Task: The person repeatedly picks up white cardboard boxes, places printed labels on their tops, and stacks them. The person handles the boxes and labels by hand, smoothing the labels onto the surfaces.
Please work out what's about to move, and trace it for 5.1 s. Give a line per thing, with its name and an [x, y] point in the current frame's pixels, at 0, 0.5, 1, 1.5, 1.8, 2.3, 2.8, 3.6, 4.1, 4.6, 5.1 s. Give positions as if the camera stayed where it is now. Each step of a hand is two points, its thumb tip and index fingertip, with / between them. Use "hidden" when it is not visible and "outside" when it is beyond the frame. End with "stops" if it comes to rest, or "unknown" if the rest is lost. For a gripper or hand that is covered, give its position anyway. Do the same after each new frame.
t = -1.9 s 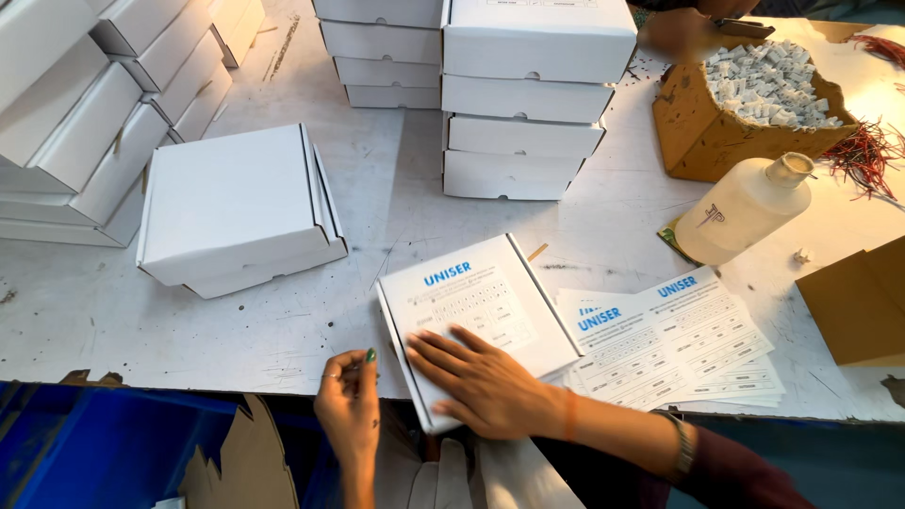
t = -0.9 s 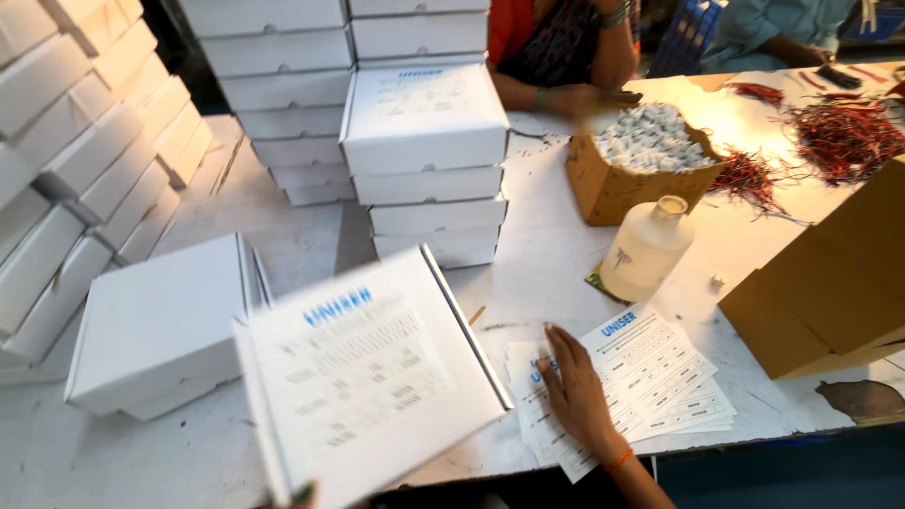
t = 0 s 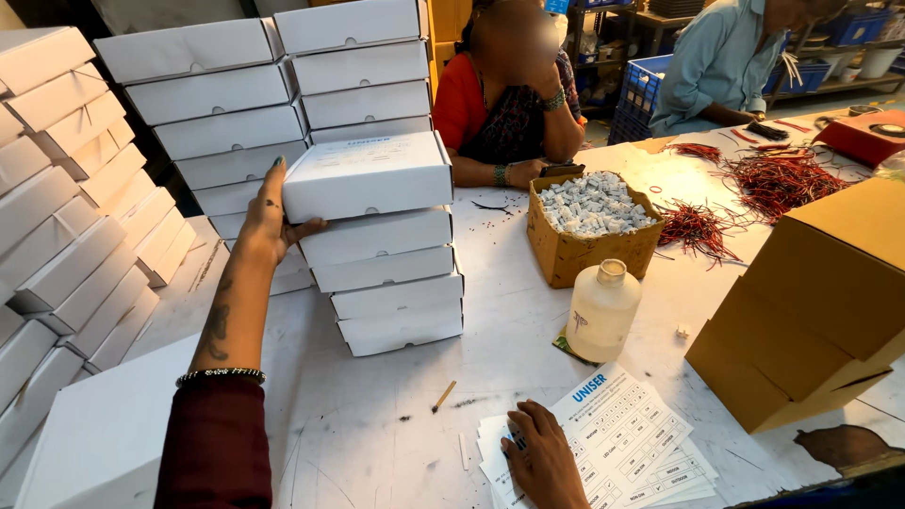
white cardboard box: [368, 170] [339, 206] stops
white cardboard box: [113, 424] [113, 424] [124, 417] [243, 454] [322, 469] stops
white cardboard box: [129, 501] [129, 501] [141, 483] outside outside stops
label backing sheet: [587, 438] [587, 438] [587, 438] [587, 438] [571, 467] [589, 465] outside outside outside outside outside
printed UNISER label: [622, 417] [622, 417] [622, 417] [622, 417] [620, 434] [619, 432] [552, 494] outside outside outside outside
printed UNISER label: [514, 498] [514, 498] [514, 498] [514, 498] [526, 494] [554, 496] outside hidden hidden hidden outside
left hand: [281, 162]/[301, 186] [140, 282]/[79, 306] [73, 446]/[56, 462] [185, 493]/[167, 492] outside/[239, 489] outside outside outside outside outside outside
right hand: [506, 442]/[512, 414] [511, 437]/[515, 417] [505, 441]/[509, 419] [557, 436]/[552, 418] outside/[561, 502] outside outside outside outside outside outside

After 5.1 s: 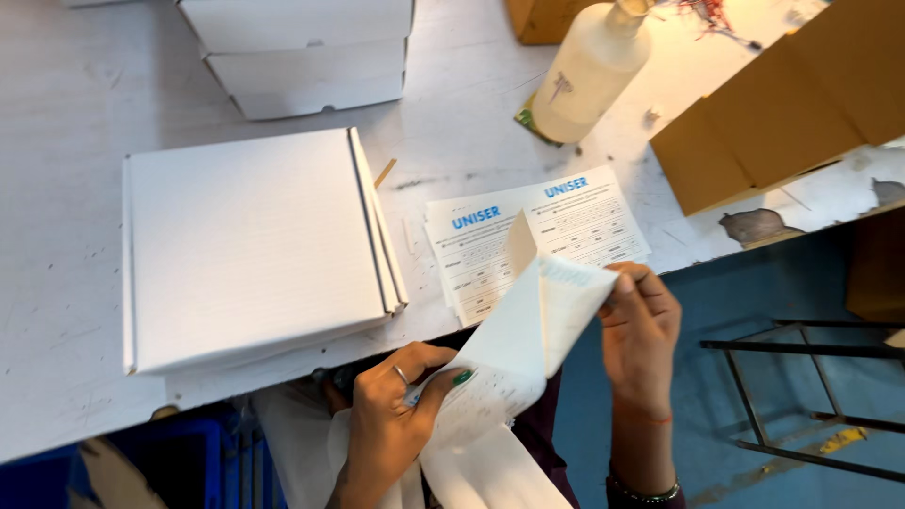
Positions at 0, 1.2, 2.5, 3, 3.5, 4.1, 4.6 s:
label backing sheet: [488, 361] [437, 216] [458, 236] stops
printed UNISER label: [568, 304] [704, 323] [553, 279] [498, 343] [355, 298] [286, 329] [225, 290]
printed UNISER label: [478, 399] [426, 240] [461, 272] stops
left hand: [459, 371]/[455, 357] [402, 213]/[407, 190] [576, 376]/[567, 319] [468, 406]/[461, 382] [281, 411]/[293, 412] [159, 342]/[129, 329] [63, 263]/[67, 251]
right hand: [630, 281]/[610, 281] [820, 333]/[796, 325] [621, 334]/[650, 336] [518, 393]/[524, 357] [425, 308]/[429, 232] [403, 338]/[405, 332] [345, 339]/[357, 270]

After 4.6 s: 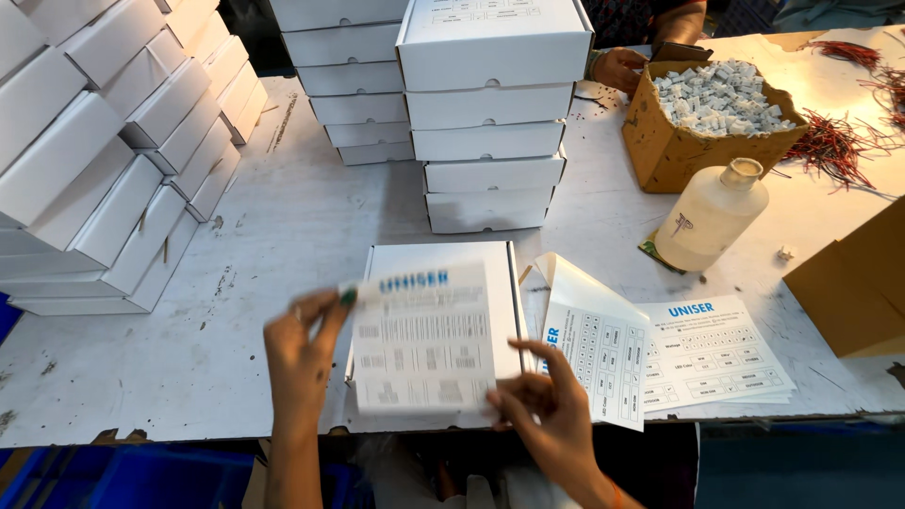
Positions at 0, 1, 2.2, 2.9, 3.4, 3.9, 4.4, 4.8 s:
printed UNISER label: [423, 339] [438, 291] [434, 299] [444, 298] stops
left hand: [347, 302]/[347, 297] [391, 248]/[387, 247] [392, 266]/[376, 253] [468, 282]/[451, 243] [453, 288]/[430, 245] [383, 334]/[355, 298] [372, 331]/[368, 309] [394, 348]/[370, 318]
right hand: [496, 396]/[511, 344] [489, 326]/[508, 285] [481, 328]/[498, 284] [533, 336]/[524, 316] [564, 340]/[556, 327] [525, 362]/[529, 329] [519, 360]/[524, 329] [502, 372]/[526, 327]

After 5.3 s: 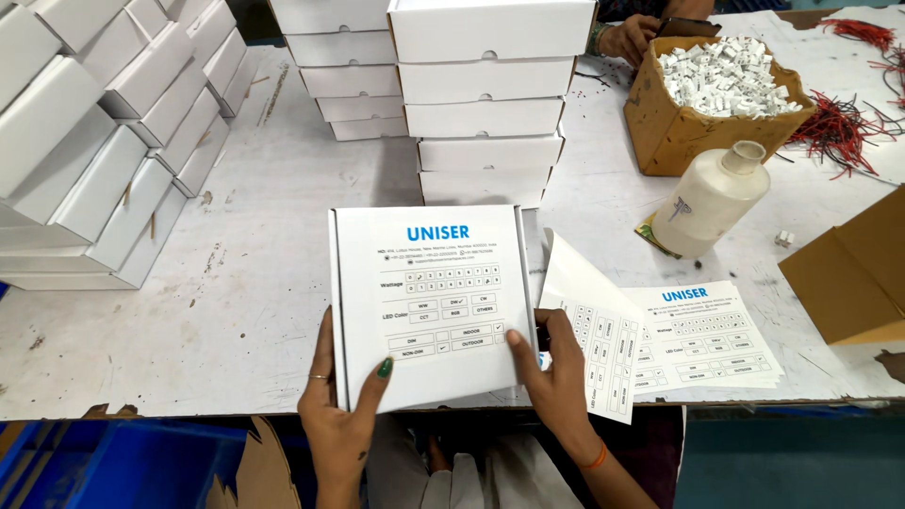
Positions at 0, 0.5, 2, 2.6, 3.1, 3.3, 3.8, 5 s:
white cardboard box: [431, 304] [454, 292] [464, 273] outside outside outside hidden hidden
white cardboard box: [432, 377] [432, 377] [432, 377] [432, 377] [432, 377] [432, 377] [436, 330] [441, 330]
printed UNISER label: [438, 290] [452, 282] [458, 265] outside outside hidden hidden hidden
left hand: [387, 366]/[333, 317] [392, 366]/[348, 320] [406, 362]/[354, 310] [442, 10]/outside outside [411, 128]/[390, 103] [412, 316]/[387, 273] [373, 320]/[373, 296]
right hand: [510, 332]/[523, 323] [561, 343]/[579, 299] [547, 388]/[613, 288] outside outside [616, 159]/[623, 124] [684, 370]/[698, 348] [567, 490]/[562, 479]

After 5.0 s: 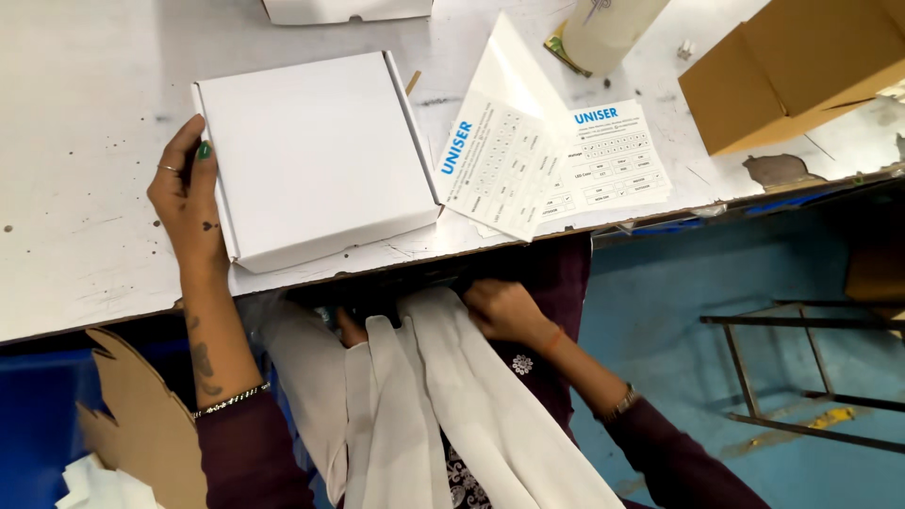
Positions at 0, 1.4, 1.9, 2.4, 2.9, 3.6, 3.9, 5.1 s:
white cardboard box: [314, 158] [362, 198] [369, 182] [355, 173] [349, 173] [345, 168] [342, 168] [329, 141]
left hand: [210, 148]/[203, 115] [220, 135]/[220, 107] [222, 128]/[225, 94] [217, 126]/[223, 98] [217, 127]/[220, 98] [216, 131]/[217, 99] [215, 131]/[215, 100] [216, 156]/[205, 134]
right hand: [473, 305]/[468, 297] [498, 208]/[509, 178] unknown

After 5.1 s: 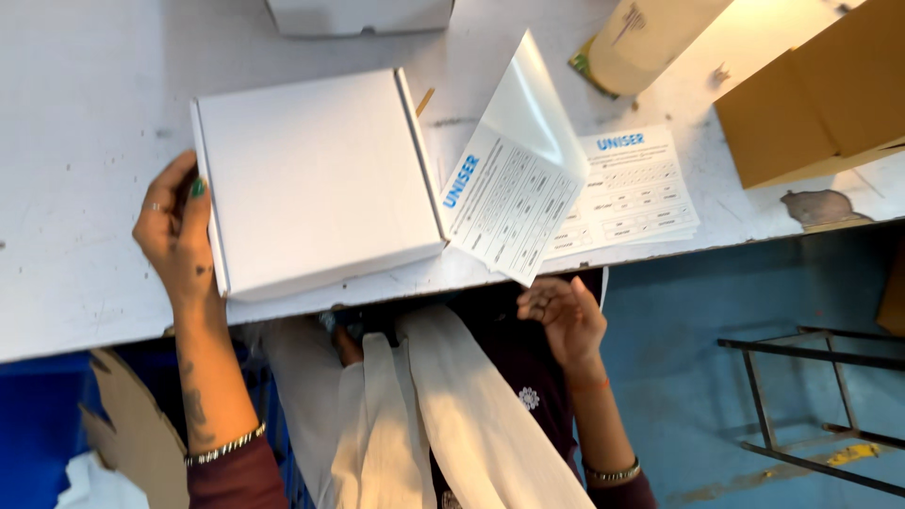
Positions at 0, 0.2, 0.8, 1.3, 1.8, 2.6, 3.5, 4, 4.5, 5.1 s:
label backing sheet: [516, 167] [511, 170] [550, 295] [384, 212] [437, 238] [460, 240] [161, 383] outside hidden hidden
printed UNISER label: [509, 205] [503, 207] [545, 313] [419, 294] [431, 320] [451, 366] hidden hidden hidden [440, 233]
left hand: [205, 184]/[195, 159] [189, 189]/[174, 160] [414, 291]/[459, 294] [360, 279]/[384, 264] [400, 296]/[430, 296] [420, 289]/[438, 285] [9, 446]/[27, 426] outside [110, 319]/[99, 299] [279, 230]/[238, 192]
right hand: [578, 280]/[531, 286] [526, 273]/[511, 288] [608, 407]/[580, 387] [559, 283]/[583, 262] [438, 319]/[432, 295] [443, 321]/[439, 317] unknown

